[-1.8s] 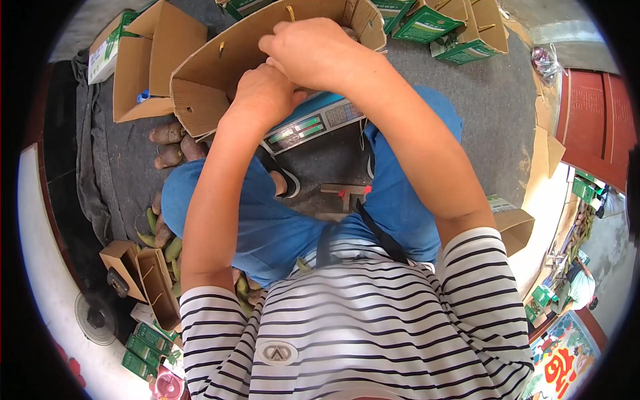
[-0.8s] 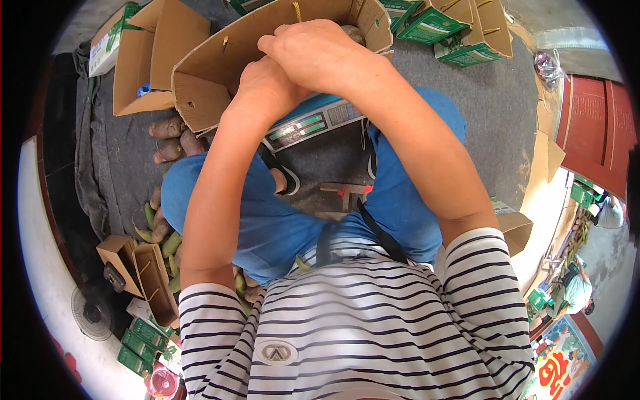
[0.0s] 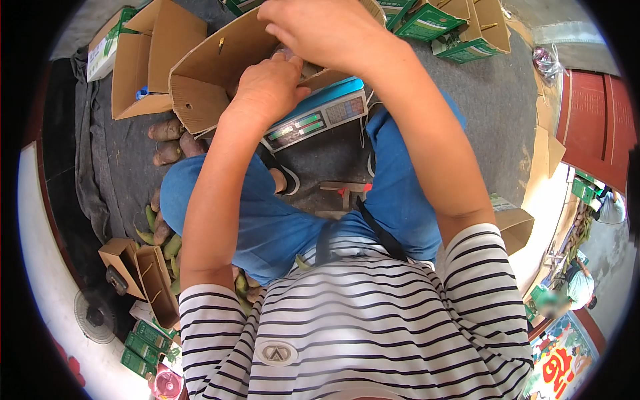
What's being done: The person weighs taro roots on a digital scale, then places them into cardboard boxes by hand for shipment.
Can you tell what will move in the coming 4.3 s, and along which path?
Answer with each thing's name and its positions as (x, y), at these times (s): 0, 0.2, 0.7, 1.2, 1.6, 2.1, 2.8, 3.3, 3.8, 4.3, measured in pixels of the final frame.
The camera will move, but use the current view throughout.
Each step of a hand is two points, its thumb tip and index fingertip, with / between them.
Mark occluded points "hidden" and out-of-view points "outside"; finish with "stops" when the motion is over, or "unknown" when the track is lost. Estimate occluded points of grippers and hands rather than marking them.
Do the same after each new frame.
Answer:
green cardboard box with yellow handles: (258, 60) (258, 60) (258, 60) (258, 60) (258, 60) (258, 60) (271, 62) (307, 53) (473, 145) (500, 203)
green cardboard box with yellow handles: (511, 225) (511, 225) (511, 225) (484, 231) (483, 237) (479, 242) (538, 237) stops
purple taro root: (287, 55) (310, 51) stops
left hand: (300, 90)/(293, 71) (305, 87)/(298, 66) (311, 92)/(304, 71) (310, 91)/(306, 72) (305, 92)/(301, 72) (296, 95)/(292, 78) (296, 92)/(291, 85) (336, 79)/(331, 73) (465, 115)/(466, 105) (382, 72)/(380, 57)
right hand: (278, 33)/(270, 21) outside (497, 174)/(502, 168) (488, 254)/(484, 261) (478, 264)/(473, 269) (481, 268)/(476, 269) (283, 10)/outside (335, 13)/(335, 4) (498, 168)/(501, 172) (530, 223)/(532, 223)

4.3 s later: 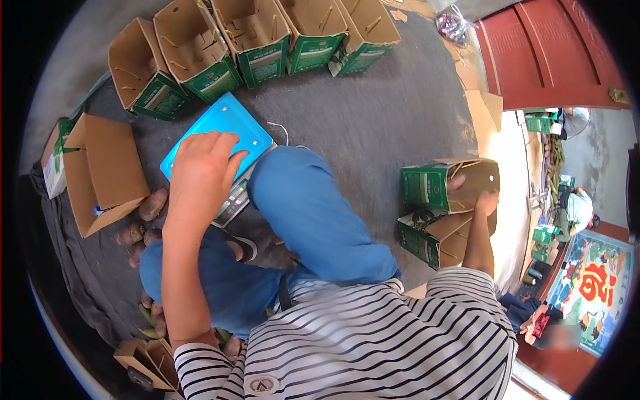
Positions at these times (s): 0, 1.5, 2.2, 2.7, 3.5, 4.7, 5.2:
green cardboard box with yellow handles: (450, 186) (459, 196) stops
green cardboard box with yellow handles: (365, 36) (385, 134) (174, 141) (163, 165) (165, 170) (182, 155) (184, 150)
dark purple taro root: hidden hidden hidden hidden hidden (212, 289) (119, 241)
left hand: (239, 156)/(233, 143) (225, 176)/(216, 170) (217, 178)/(205, 169) (203, 162)/(187, 156) (152, 267)/(145, 266) (210, 288)/(193, 293) (112, 263)/(81, 276)
right hand: (488, 190)/(490, 189) (375, 135)/(383, 127) (219, 150)/(210, 140) (199, 176)/(185, 170) (187, 190)/(178, 187) (191, 184)/(185, 181) (195, 180)/(185, 179)

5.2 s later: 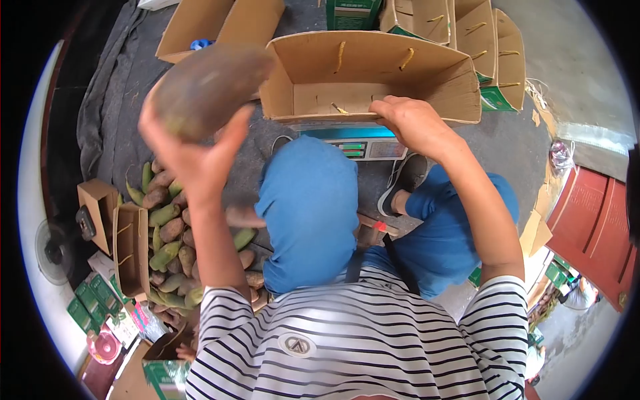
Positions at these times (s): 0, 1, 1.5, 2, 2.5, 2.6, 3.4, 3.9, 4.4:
green cardboard box with yellow handles: hidden hidden hidden hidden (526, 231) (526, 231) (514, 219) (537, 114) (521, 109)
dark purple taro root: (210, 90) (350, 107) stops
long brown taro root: (245, 216) (245, 216) (253, 203) (170, 131) (325, 86) (333, 91) stops
left hand: (247, 109)/(165, 80) (267, 212)/(253, 206) (271, 208)/(252, 204) (194, 131)/(158, 123) (333, 106)/(328, 94) (337, 109)/(328, 104) (331, 102)/(321, 94) (332, 103)/(324, 93) (332, 103)/(317, 87)
right hand: (389, 120)/(380, 110) (368, 135)/(360, 125) (369, 127)/(361, 118) (379, 127)/(369, 117) (371, 130)/(367, 121) (384, 126)/(381, 116) (491, 224)/(496, 223) (517, 135)/(524, 122) (498, 127)/(491, 103)

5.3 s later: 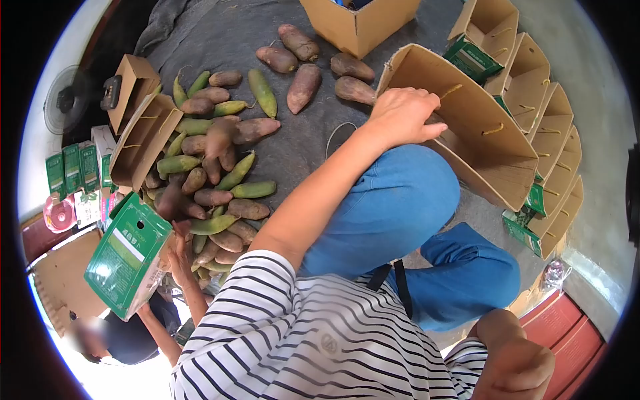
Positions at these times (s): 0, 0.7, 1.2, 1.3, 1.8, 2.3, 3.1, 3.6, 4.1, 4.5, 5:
reddish taro root: hidden (288, 156) (288, 156) (288, 156) (297, 162) (310, 138) (433, 132) stops
long purple taro root: hidden (170, 215) (170, 215) (170, 215) (170, 215) (170, 215) (170, 215) (201, 198) (261, 146) (454, 85) (459, 133)
left hand: (440, 128)/(432, 109) (325, 108)/(320, 91) (275, 184)/(262, 166) (281, 178)/(268, 153) (301, 177)/(311, 151) (302, 139)/(271, 118) (343, 140)/(340, 124) (204, 208)/(211, 185) (270, 159)/(244, 137) (480, 125)/(459, 66) (440, 122)/(439, 109)
right hand: outside (460, 175)/(467, 152) (463, 171)/(467, 164) (462, 170)/(465, 162) (464, 171)/(467, 165) (465, 174)/(472, 171) (461, 173)/(463, 164) (463, 172)/(461, 158) (466, 176)/(468, 169) (469, 176)/(465, 168) (474, 188)/(481, 180)

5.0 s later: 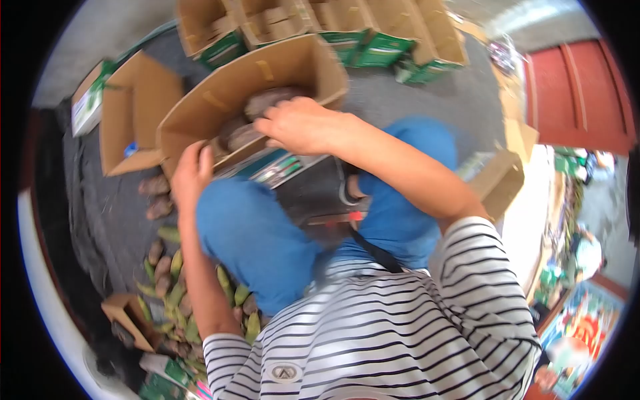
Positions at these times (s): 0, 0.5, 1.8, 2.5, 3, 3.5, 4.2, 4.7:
green cardboard box with yellow handles: (490, 182) (484, 190) (459, 85) stops
short reddish taro root: (261, 274) (261, 274) (261, 274) (261, 274) (259, 272) (257, 269) (197, 250) (210, 148)
left hand: (207, 150)/(202, 142) (203, 148)/(201, 143) (202, 154)/(202, 145) (240, 262)/(227, 257) (266, 274)/(246, 264) (266, 269)/(246, 268) (206, 250)/(186, 259) (162, 180)/(135, 175)
right hand: (274, 143)/(273, 130) (479, 189)/(495, 193) (416, 51)/(411, 36) (268, 140)/(255, 128) (268, 138)/(256, 126) (274, 136)/(263, 126) (280, 134)/(272, 128) (277, 132)/(269, 127)

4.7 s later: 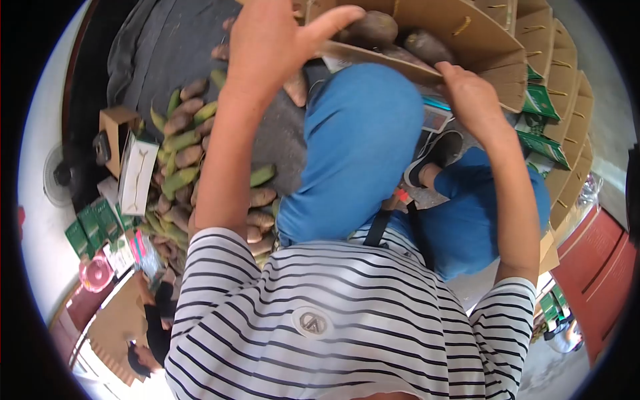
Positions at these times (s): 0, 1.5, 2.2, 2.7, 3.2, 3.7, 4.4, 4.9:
long green root vegetable: hidden (237, 159) (400, 9) outside stops
left hand: (340, 12)/outside (250, 164)/(235, 154) outside unknown
right hand: (450, 84)/(447, 74) (522, 102)/(521, 61) unknown

